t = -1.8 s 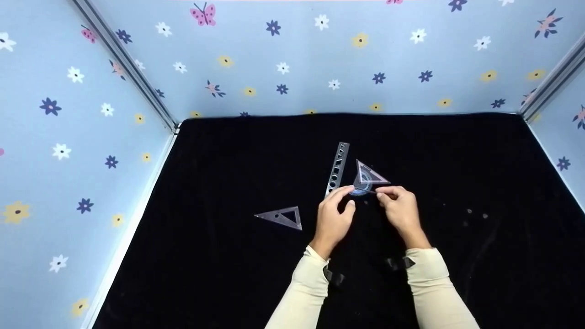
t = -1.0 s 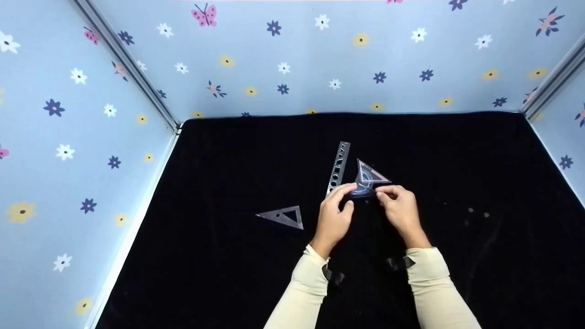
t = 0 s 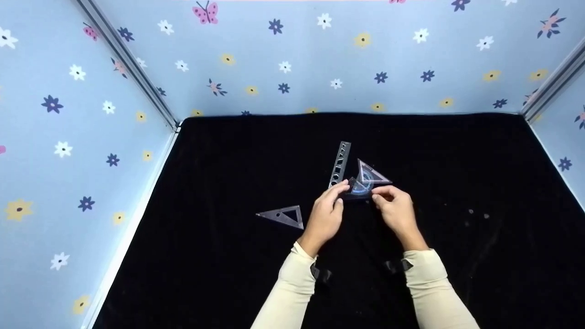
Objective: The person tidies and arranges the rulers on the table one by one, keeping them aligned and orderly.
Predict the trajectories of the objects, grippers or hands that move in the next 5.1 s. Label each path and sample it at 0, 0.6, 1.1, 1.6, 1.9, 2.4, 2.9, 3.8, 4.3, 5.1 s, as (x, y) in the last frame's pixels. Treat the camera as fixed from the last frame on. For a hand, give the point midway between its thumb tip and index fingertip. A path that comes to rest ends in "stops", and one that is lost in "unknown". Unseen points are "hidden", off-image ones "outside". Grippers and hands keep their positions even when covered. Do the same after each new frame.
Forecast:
clear gray triangular set square: (356, 190) (349, 195) (346, 198) (347, 202) (349, 205) (344, 209) (341, 212) (331, 214) (329, 218) (330, 222)
left hand: (338, 189) (333, 196) (329, 195) (331, 200) (336, 203) (329, 207) (322, 208) (304, 210) (302, 216) (302, 217)
right hand: (366, 190) (362, 192) (359, 194) (362, 201) (364, 204) (359, 208) (355, 210) (346, 217) (342, 222) (344, 224)

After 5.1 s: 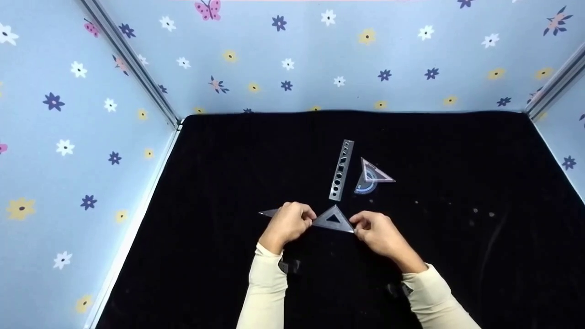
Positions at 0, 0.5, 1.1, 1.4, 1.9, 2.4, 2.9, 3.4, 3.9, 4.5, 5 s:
left hand: (306, 216) (305, 215) (305, 217) (304, 215) (306, 215) (304, 210) (299, 198) (295, 194) (297, 196) (302, 203) (304, 203)

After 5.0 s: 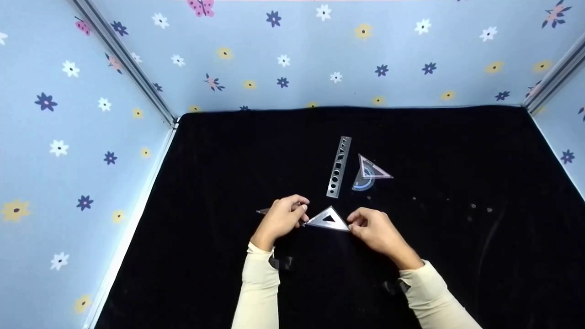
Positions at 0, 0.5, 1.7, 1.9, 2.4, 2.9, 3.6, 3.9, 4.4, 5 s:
clear gray triangular set square: (329, 219) (329, 219) (341, 223) stops
left hand: (301, 201) (301, 201) (301, 199) (303, 199) (306, 200) (312, 200) (330, 196) (335, 195) (341, 191) (345, 183)
right hand: (343, 221) (342, 220) (348, 213) (353, 208) (372, 193) (384, 188) (392, 177) (391, 173) stops

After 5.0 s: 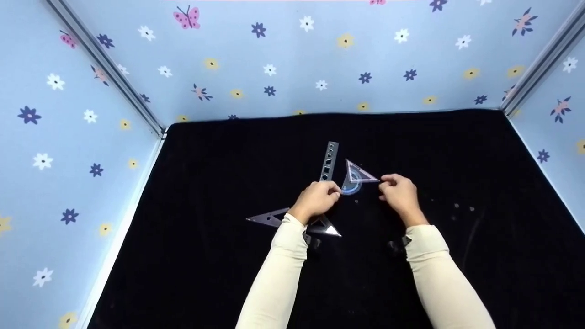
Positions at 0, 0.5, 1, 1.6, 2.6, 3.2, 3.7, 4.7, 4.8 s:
left hand: (333, 188) (334, 178) (339, 169) (336, 159) (339, 162) stops

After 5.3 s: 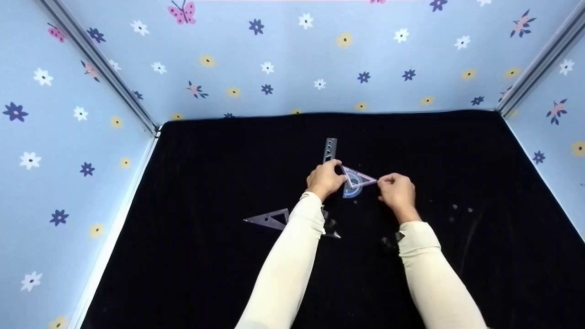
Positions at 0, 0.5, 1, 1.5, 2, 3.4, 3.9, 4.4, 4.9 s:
left hand: (337, 165) (336, 165) (335, 165) (335, 168) (336, 168) (333, 168) (330, 175) (327, 183) (329, 185)

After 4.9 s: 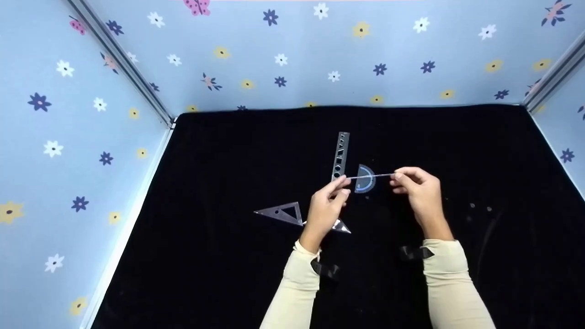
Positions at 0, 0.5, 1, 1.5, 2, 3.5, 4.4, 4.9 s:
pink-edged triangular set square: (370, 176) (369, 179) (367, 187) (368, 190) (368, 193) (372, 205) (373, 209) (376, 210)
left hand: (340, 179) (338, 180) (337, 183) (337, 188) (338, 192) (343, 206) (345, 210) (348, 212)
right hand: (388, 169) (387, 174) (385, 186) (386, 190) (385, 194) (389, 205) (390, 208) (392, 210)

